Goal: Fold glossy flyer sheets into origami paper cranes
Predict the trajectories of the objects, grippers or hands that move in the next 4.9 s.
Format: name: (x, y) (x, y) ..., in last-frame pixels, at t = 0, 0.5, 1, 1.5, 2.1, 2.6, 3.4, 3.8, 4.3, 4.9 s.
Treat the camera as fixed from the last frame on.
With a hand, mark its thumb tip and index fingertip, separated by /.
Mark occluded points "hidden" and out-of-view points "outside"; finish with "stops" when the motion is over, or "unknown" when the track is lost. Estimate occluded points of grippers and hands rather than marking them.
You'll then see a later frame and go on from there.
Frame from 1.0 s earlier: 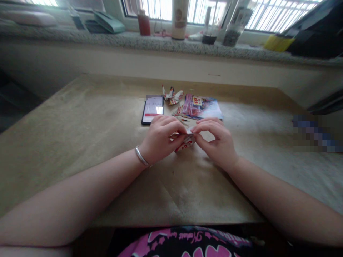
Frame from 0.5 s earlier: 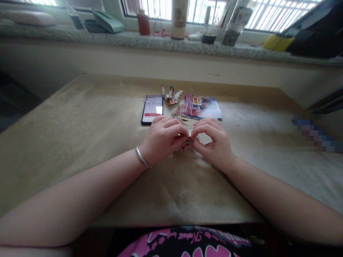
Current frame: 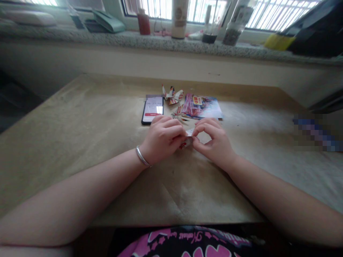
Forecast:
folded glossy flyer sheet: (188, 138) (188, 137) (187, 134) (187, 135) (188, 137) (189, 137) (191, 132) (196, 134) (193, 134) (193, 137)
left hand: (187, 135)/(184, 139) (186, 135)/(181, 139) (185, 135)/(180, 139) (185, 135)/(180, 138) (186, 143)/(183, 143) (185, 142)/(182, 141) (184, 140)/(184, 125) (186, 149)/(191, 140) (175, 138)/(177, 139) (188, 151)/(187, 149)
right hand: (194, 137)/(195, 139) (196, 138)/(196, 139) (196, 137)/(195, 139) (196, 138)/(197, 139) (199, 143)/(198, 143) (198, 144)/(200, 145) (200, 143)/(202, 138) (209, 128)/(209, 125) (205, 137)/(208, 129) (200, 140)/(203, 134)

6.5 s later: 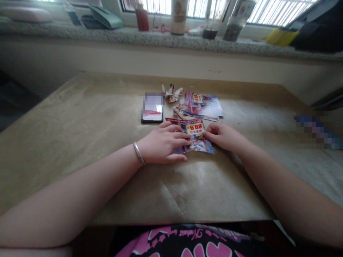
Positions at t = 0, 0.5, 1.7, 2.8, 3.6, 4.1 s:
folded glossy flyer sheet: (194, 136) (191, 136) (188, 131) (190, 132) stops
left hand: (187, 156)/(194, 143) (176, 142)/(185, 140) (180, 154)/(195, 148) (182, 157)/(198, 151) (185, 156)/(198, 150) (185, 154)/(194, 147)
right hand: (202, 135)/(209, 139) (208, 140)/(203, 140) (198, 135)/(198, 135) (198, 131)/(201, 129) (196, 127)/(204, 127) (197, 127)/(205, 129)

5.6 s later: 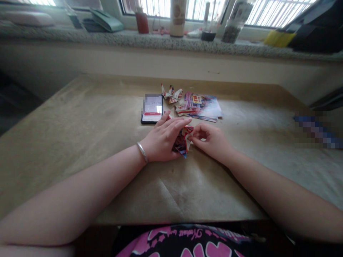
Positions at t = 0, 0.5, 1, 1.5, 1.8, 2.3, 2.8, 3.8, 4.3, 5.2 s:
folded glossy flyer sheet: (184, 140) (186, 136) (189, 136) (188, 137) (189, 137) (189, 133) (189, 131) (187, 130) stops
left hand: (180, 149)/(191, 121) (185, 150)/(189, 118) (185, 153)/(188, 133) (185, 155)/(189, 136) (186, 155)/(187, 137) (183, 148)/(183, 136) (188, 153)/(188, 116) (182, 144)/(189, 113) (185, 141)/(186, 108) (186, 134)/(186, 127)
right hand: (190, 139)/(193, 138) (192, 133)/(194, 132) (194, 132)/(196, 132) (191, 134)/(194, 128) (193, 131)/(196, 131) (196, 129)/(199, 128) (193, 127)/(199, 131) (192, 130)/(196, 131) (193, 131)/(190, 130) (190, 134)/(189, 130)

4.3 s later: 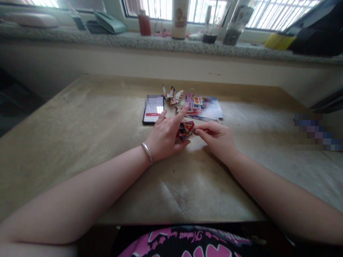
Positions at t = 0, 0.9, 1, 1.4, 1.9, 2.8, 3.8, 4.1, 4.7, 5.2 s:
folded glossy flyer sheet: (186, 131) (187, 130) (187, 130) (188, 129) (186, 128) (187, 133) (192, 124) stops
left hand: (187, 141)/(188, 108) (187, 134)/(188, 127) (187, 133)/(186, 129) (189, 132)/(185, 128) (188, 131)/(180, 132) (191, 136)/(188, 133) (187, 131)/(186, 132) (187, 132)/(186, 133) (186, 129)/(185, 129) (185, 128)/(184, 128)
right hand: (195, 131)/(192, 131) (192, 134)/(191, 130) (192, 135)/(191, 129) (193, 135)/(200, 132) (193, 133)/(195, 132) (195, 133)/(194, 135) (197, 132)/(198, 133) (196, 132)/(199, 134) (198, 133)/(200, 134) (201, 132)/(202, 134)

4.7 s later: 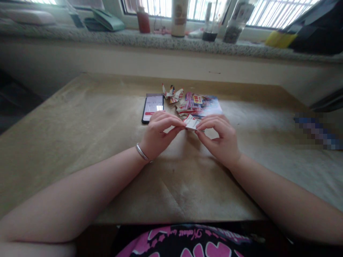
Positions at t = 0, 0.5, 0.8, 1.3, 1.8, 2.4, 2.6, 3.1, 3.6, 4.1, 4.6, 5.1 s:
folded glossy flyer sheet: (191, 124) (191, 124) (191, 125) (190, 126) (189, 129) (189, 131) (189, 132) (190, 130) (191, 130) (191, 130) (192, 123) (190, 123)
left hand: (185, 128)/(184, 128) (184, 126)/(183, 127) (188, 132)/(186, 132) (191, 135)/(187, 135) (189, 135)/(185, 137) (188, 134)/(186, 136) (188, 134)/(184, 139) (188, 136)/(185, 138) (188, 135)/(184, 137) (187, 134)/(183, 136) (180, 128)/(181, 126) (183, 131)/(183, 131)
right hand: (198, 132)/(199, 133) (201, 131)/(201, 133) (196, 134)/(195, 136) (193, 135)/(192, 136) (192, 136)/(191, 136) (192, 137)/(191, 138) (192, 137)/(192, 138) (195, 137)/(195, 138) (199, 136)/(198, 137) (200, 135)/(199, 136) (199, 132)/(199, 134) (196, 136)/(195, 136)

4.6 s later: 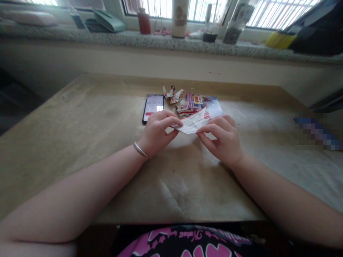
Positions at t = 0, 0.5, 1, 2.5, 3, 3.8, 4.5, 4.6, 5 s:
folded glossy flyer sheet: (193, 124) (191, 124) (191, 125) (191, 129) (191, 131) (192, 135) (193, 137) (194, 137) (192, 133)
left hand: (180, 129)/(181, 127) (184, 131)/(184, 132) (181, 137)/(183, 111) (186, 144)/(189, 131) (184, 142)/(188, 132) (174, 134)/(185, 133) (174, 133)/(181, 135) (174, 132)/(180, 133) (174, 133)/(183, 126)
right hand: (199, 132)/(200, 135) (197, 136)/(196, 137) (203, 130)/(206, 129) (195, 127)/(192, 121) (196, 130)/(193, 123) (206, 136)/(200, 130) (209, 134)/(203, 132) (210, 134)/(203, 132) (205, 133)/(201, 130)

